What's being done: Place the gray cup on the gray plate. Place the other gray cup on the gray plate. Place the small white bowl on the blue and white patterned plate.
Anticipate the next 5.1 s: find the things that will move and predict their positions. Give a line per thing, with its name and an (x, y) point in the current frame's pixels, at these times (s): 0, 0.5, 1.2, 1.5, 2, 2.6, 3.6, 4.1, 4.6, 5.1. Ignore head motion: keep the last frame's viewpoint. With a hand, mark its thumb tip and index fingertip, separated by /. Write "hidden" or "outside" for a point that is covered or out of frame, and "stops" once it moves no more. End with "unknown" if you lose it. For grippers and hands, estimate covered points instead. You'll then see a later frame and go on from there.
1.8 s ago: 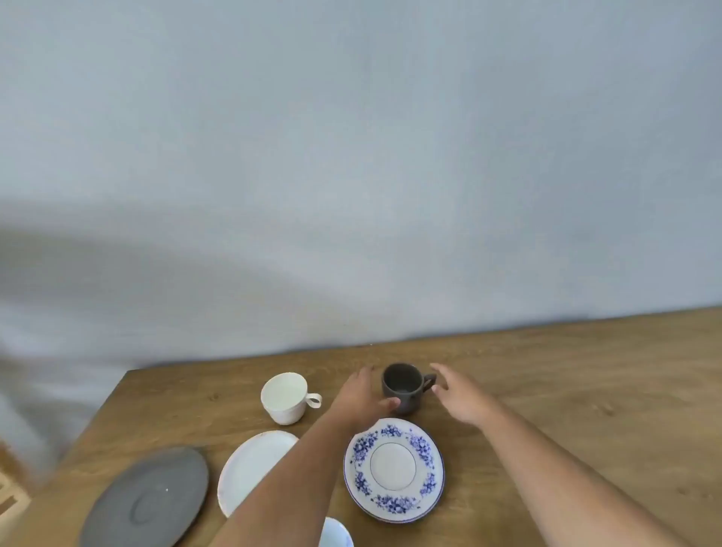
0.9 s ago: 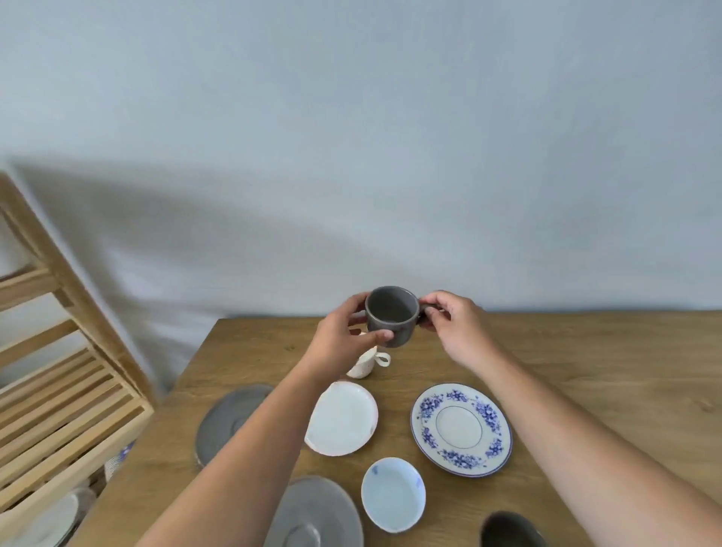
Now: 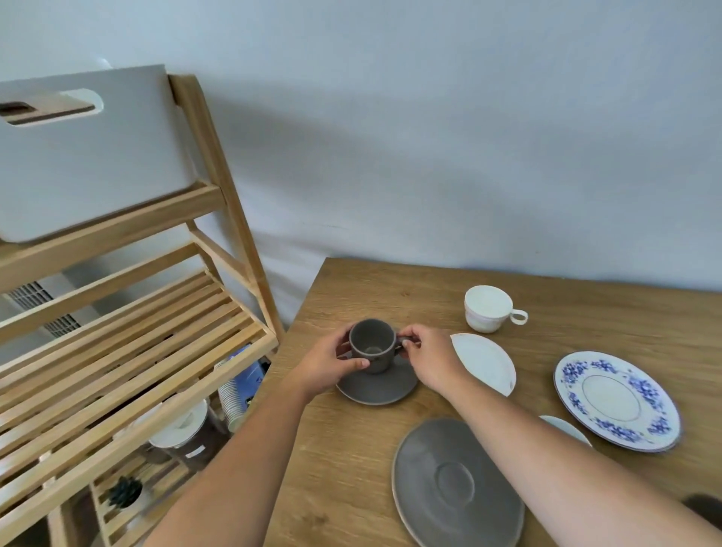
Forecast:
gray cup: (704, 511) (704, 511) (704, 511) (704, 511) (672, 519) (455, 463) (445, 474) stops
small white bowl with blue marks: (566, 431) (566, 431) (566, 431) (566, 431) (566, 431) (566, 431) (559, 453) (625, 385) stops
left hand: (368, 367)/(365, 324) (364, 371)/(366, 327) (666, 520)/(649, 426) outside/(683, 474) outside/(675, 479) (456, 516)/(453, 435) (550, 488)/(553, 416) (620, 413)/(614, 357) (621, 412)/(608, 353) (513, 316)/(488, 267)
right hand: (404, 340)/(393, 337) (403, 347)/(399, 337) outside outside outside (510, 490)/(496, 482) (567, 498)/(571, 431) (632, 422)/(635, 368) (634, 417)/(639, 364) (549, 323)/(549, 296)

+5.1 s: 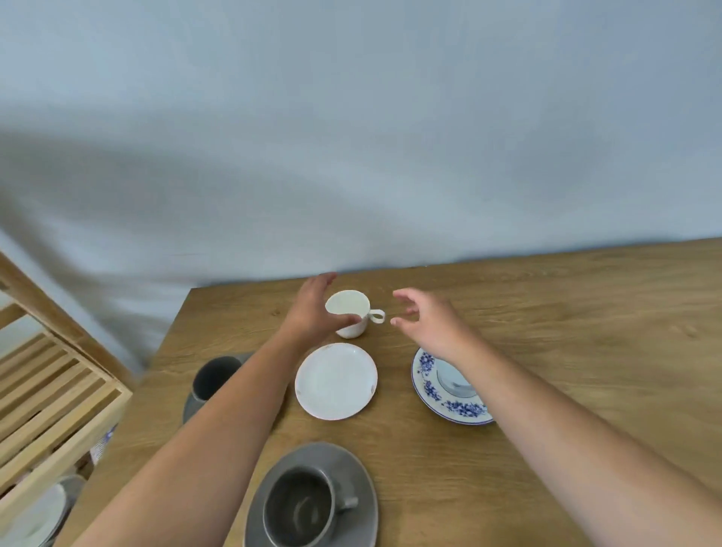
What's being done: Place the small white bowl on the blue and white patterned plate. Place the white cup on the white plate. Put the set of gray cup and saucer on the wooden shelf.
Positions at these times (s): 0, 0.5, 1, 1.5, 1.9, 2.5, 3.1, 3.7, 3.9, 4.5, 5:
gray cup: (302, 508) (302, 508) (302, 508) (302, 508) (302, 508) (310, 489) (177, 501) outside outside outside outside
white cup: (349, 312) (346, 309) (332, 348) (331, 366) stops
gray saucer: (315, 508) (315, 508) (315, 508) (315, 508) (315, 508) (315, 522) (188, 539) outside outside outside outside
left hand: (359, 318)/(335, 272) (350, 331)/(341, 294) (345, 372)/(316, 329) (345, 393)/(315, 348) (297, 411)/(273, 370) (261, 526)/(252, 521) outside outside outside outside outside
right hand: (390, 319)/(391, 291) (378, 310)/(369, 312) (369, 345)/(357, 344) (366, 361)/(355, 359) (389, 384)/(380, 372) (361, 475)/(355, 470) (234, 471)/(228, 473) outside outside outside outside

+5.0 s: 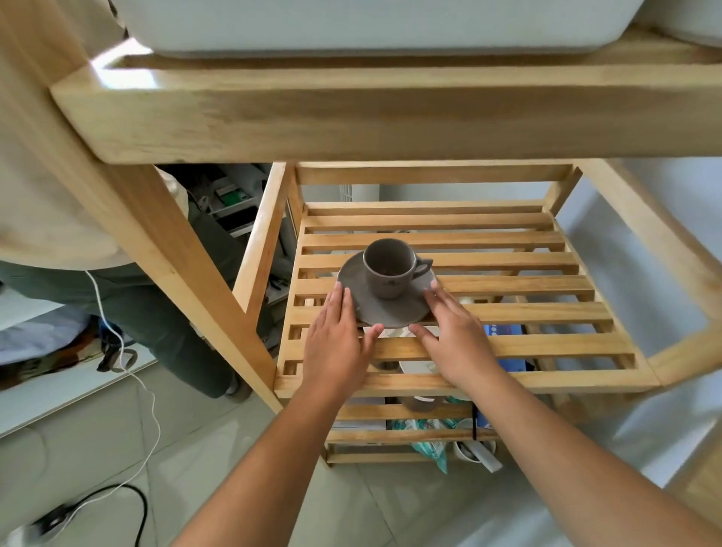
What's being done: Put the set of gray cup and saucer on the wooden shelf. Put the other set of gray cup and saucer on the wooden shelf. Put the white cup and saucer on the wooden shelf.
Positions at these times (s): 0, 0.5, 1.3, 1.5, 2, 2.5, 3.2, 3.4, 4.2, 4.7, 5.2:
gray cup: outside outside outside outside outside outside (577, 333) (529, 297) (499, 236) (496, 216) (494, 216)
gray cup: (389, 266) (377, 222) (373, 216) stops
gray saucer: outside outside outside outside outside outside (562, 363) (518, 323) (491, 259) (489, 237) (487, 236)
gray saucer: (387, 289) (376, 242) (373, 237) stops
left hand: (380, 318)/(345, 280) (367, 266)/(339, 239) (507, 329)/(489, 286) (715, 473)/(695, 421) outside outside (501, 352)/(491, 338) (470, 320)/(460, 307) (459, 257)/(446, 250) (460, 244)/(446, 231) (493, 244)/(479, 233)
right hand: (408, 321)/(425, 281) (391, 268)/(405, 242) (615, 379)/(607, 342) outside outside outside (625, 397)/(628, 392) (571, 346)/(580, 340) (533, 271)/(534, 271) (530, 248)/(534, 245) (591, 261)/(585, 256)

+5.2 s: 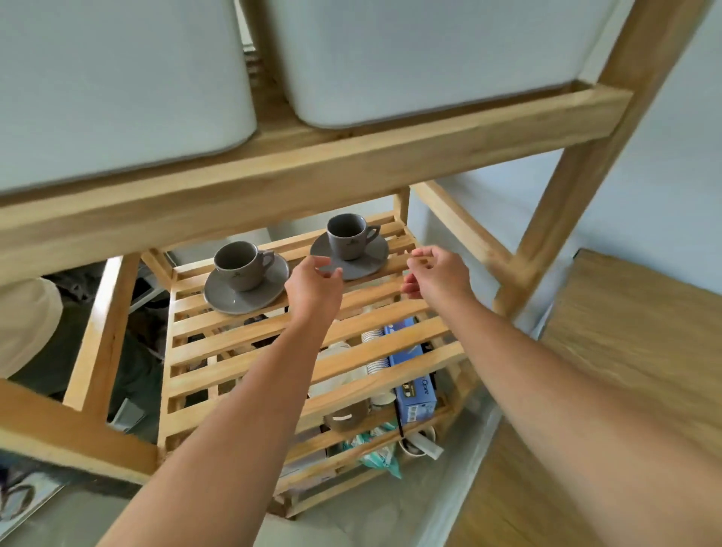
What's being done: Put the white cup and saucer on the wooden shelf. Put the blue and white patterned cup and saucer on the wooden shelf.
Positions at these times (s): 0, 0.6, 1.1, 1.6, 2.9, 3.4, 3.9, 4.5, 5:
white cup: outside outside outside outside (251, 352) (250, 349) (243, 349) stops
white saucer: outside outside outside outside (259, 370) (256, 366) stops
left hand: (337, 266)/(327, 258) outside outside outside (218, 376)/(210, 357) (209, 369)/(204, 357) (363, 407)/(365, 388) outside outside
right hand: (413, 259)/(411, 255) outside outside outside (296, 353)/(295, 350) (295, 348)/(294, 345) (464, 406)/(455, 404) outside outside

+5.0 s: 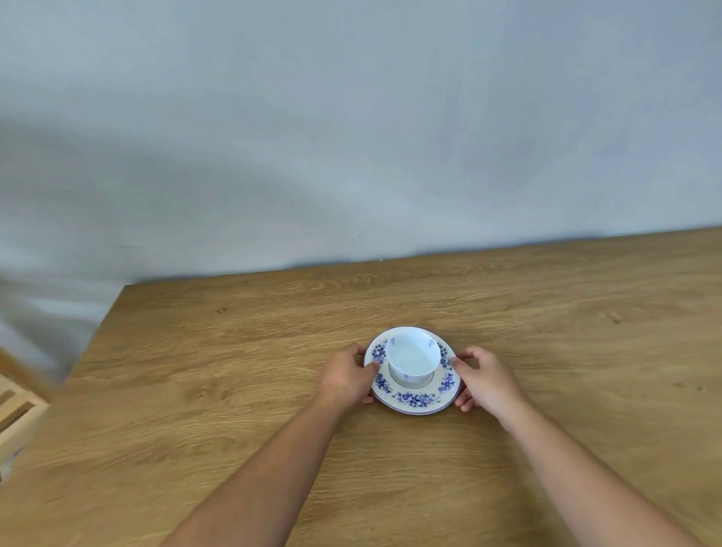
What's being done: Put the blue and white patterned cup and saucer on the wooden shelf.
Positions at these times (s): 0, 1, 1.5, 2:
small white bowl with blue marks: (413, 356) (105, 389) outside outside
blue and white patterned saucer: (413, 371) (110, 411) outside outside
left hand: (376, 361)/(373, 351) (70, 419)/(77, 401) outside outside
right hand: (452, 356)/(453, 355) (188, 366)/(187, 367) outside outside

